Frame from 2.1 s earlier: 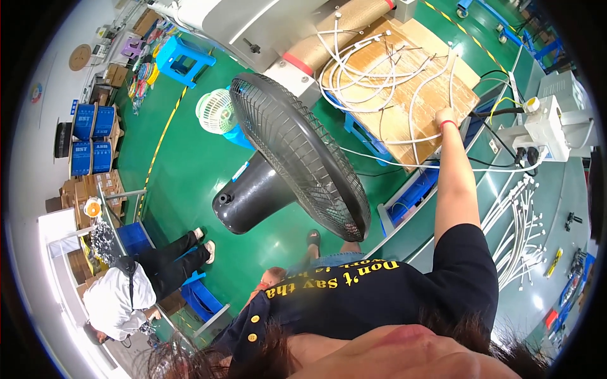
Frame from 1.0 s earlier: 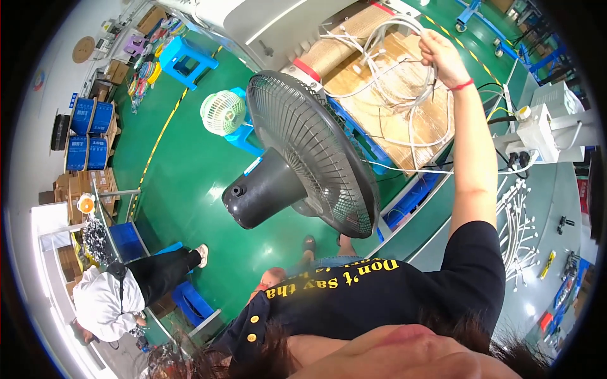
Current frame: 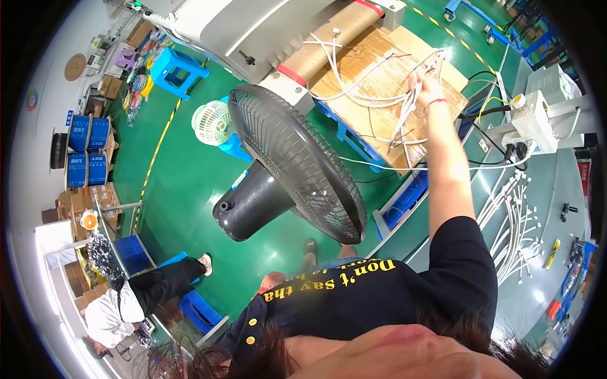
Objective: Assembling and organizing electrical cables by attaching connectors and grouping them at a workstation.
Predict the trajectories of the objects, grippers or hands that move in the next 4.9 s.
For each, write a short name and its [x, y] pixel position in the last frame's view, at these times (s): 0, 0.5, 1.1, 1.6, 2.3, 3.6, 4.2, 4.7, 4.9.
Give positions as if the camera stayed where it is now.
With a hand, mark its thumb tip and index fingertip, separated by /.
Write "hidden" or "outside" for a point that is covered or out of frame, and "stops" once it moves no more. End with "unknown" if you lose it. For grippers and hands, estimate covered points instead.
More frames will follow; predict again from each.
bunch of white cables: [414, 90] [405, 103] [410, 122] [419, 114] [433, 129] [436, 112] stops
left hand: [285, 281]/[283, 276] [285, 279]/[285, 276] [286, 278]/[284, 277] [284, 277]/[285, 277] [284, 276]/[283, 276] [283, 280]/[281, 279] [285, 279]/[284, 279] [283, 283]/[283, 285] [282, 287]/[282, 289]
right hand: [419, 70]/[417, 71] [406, 99]/[399, 101] [403, 126]/[399, 127] [411, 116]/[409, 118] [430, 128]/[424, 131] [432, 114]/[435, 104] [388, 115]/[391, 117] [346, 118]/[347, 108] [341, 113]/[339, 99]

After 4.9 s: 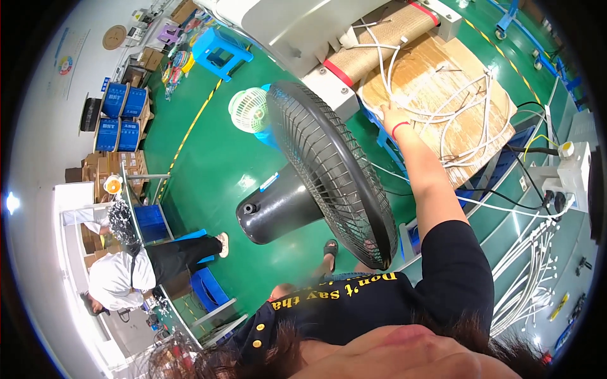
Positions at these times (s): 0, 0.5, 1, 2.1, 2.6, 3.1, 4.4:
white cable with connector: [391, 104] [417, 112] [534, 99] [514, 106] [471, 132] [481, 141] [481, 141]
left hand: [294, 286]/[294, 287] [300, 282]/[300, 280] [299, 277]/[299, 274] [298, 277]/[297, 275] [299, 279]/[298, 280] [300, 280]/[298, 280] [300, 277]/[299, 274]
right hand: [384, 121]/[384, 105] [418, 114]/[419, 112] [529, 101]/[522, 95] [514, 96]/[509, 90] [468, 127]/[468, 125] [399, 135]/[404, 130] [478, 102]/[486, 102]

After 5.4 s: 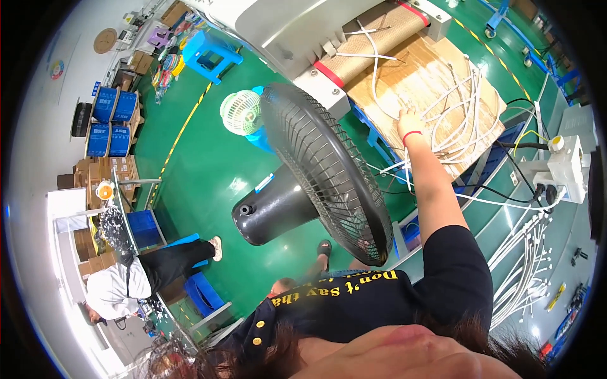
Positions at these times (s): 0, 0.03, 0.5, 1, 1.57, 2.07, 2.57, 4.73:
white cable with connector: [398, 118] [398, 119] [419, 92] [423, 129] [477, 91] [505, 121] [508, 110] hidden
left hand: [294, 282]/[293, 283] [295, 282]/[294, 282] [298, 277]/[296, 276] [299, 277]/[301, 274] [293, 281]/[292, 280] [300, 276]/[298, 274] [300, 277]/[300, 273] [246, 277]/[249, 277]
right hand: [403, 117]/[402, 113] [404, 118]/[404, 114] [421, 98]/[421, 95] [422, 119]/[417, 122] [476, 94]/[468, 92] [522, 103]/[517, 99] [516, 94]/[509, 87] [167, 304]/[160, 285]

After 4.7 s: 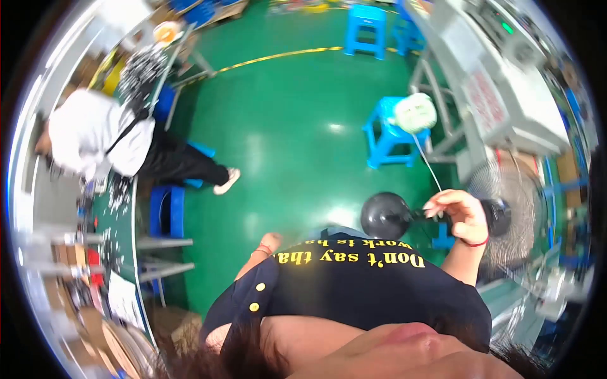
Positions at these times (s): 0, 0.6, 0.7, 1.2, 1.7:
left hand: [285, 245]/[285, 246] [298, 248]/[298, 249] [270, 192]/[271, 193] [252, 117]/[252, 120] [303, 26]/[302, 29]
right hand: [468, 239]/[452, 210] [326, 70]/[312, 66] [321, 48]/[310, 47] [313, 12]/[309, 11] [357, 9]/[363, 11]

